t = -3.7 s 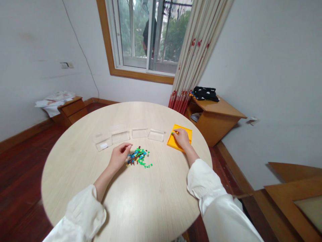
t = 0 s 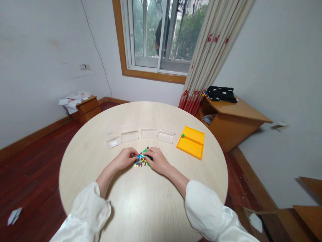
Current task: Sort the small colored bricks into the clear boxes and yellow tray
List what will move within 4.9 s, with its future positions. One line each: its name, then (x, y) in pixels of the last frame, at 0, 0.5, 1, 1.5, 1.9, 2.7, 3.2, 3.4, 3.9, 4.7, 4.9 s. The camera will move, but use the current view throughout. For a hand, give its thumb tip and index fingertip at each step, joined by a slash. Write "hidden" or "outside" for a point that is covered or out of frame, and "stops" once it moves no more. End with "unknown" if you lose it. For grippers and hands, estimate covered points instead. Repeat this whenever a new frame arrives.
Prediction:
small light blue brick: hidden hidden hidden hidden (150, 149) (158, 142) (165, 138) (168, 137) stops
small light blue brick: hidden hidden (136, 152) (139, 150) (140, 151) (139, 149) (138, 149) (138, 148) (143, 152) stops
left hand: (137, 158)/(139, 158) (137, 156)/(138, 157) (135, 155)/(134, 153) (139, 153)/(140, 152) (142, 152)/(141, 153) (139, 147)/(132, 154) (139, 148)/(138, 151) (140, 148)/(140, 148) (144, 152)/(143, 153) stops
right hand: (145, 158)/(142, 156) (147, 157)/(144, 157) (147, 158)/(144, 157) (149, 152)/(146, 152) (150, 149)/(147, 148) (158, 142)/(157, 141) (166, 137)/(166, 133) (161, 141)/(160, 135) (145, 152)/(142, 152) stops

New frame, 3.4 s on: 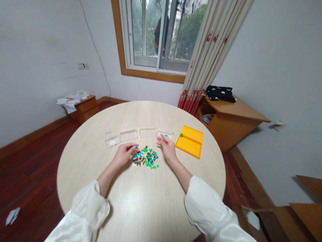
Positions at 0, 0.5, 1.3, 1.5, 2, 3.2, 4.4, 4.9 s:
small light blue brick: (137, 147) (142, 151) (142, 151) (142, 150) (154, 142) (165, 137) stops
small green brick: hidden hidden hidden hidden hidden hidden (145, 152) (152, 144)
left hand: (139, 147)/(138, 147) (142, 151)/(141, 152) (143, 152)/(141, 151) (143, 151)/(140, 150) (141, 149)/(138, 148) (139, 153)/(144, 150) (142, 155)/(144, 155) (140, 155)/(143, 155)
right hand: (159, 140)/(159, 134) (143, 151)/(140, 151) (143, 152)/(142, 151) (144, 152)/(142, 150) (154, 142)/(154, 141) (148, 152)/(144, 150) (147, 155)/(146, 154) (151, 146)/(151, 144)

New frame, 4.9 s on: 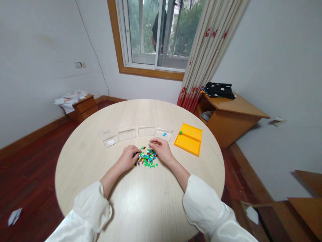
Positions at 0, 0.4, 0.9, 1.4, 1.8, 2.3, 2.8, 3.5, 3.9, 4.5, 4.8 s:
small green brick: (150, 143) (152, 141) (179, 132) (182, 139) (182, 139) (182, 138) stops
right hand: (149, 145)/(149, 142) (151, 142)/(153, 140) (178, 134)/(178, 133) (184, 139)/(182, 138) (184, 140)/(182, 139) (186, 140)/(183, 138) (185, 140)/(182, 139) (188, 141)/(183, 138) (188, 140)/(184, 138) (174, 136)/(170, 134) (146, 150)/(142, 148)

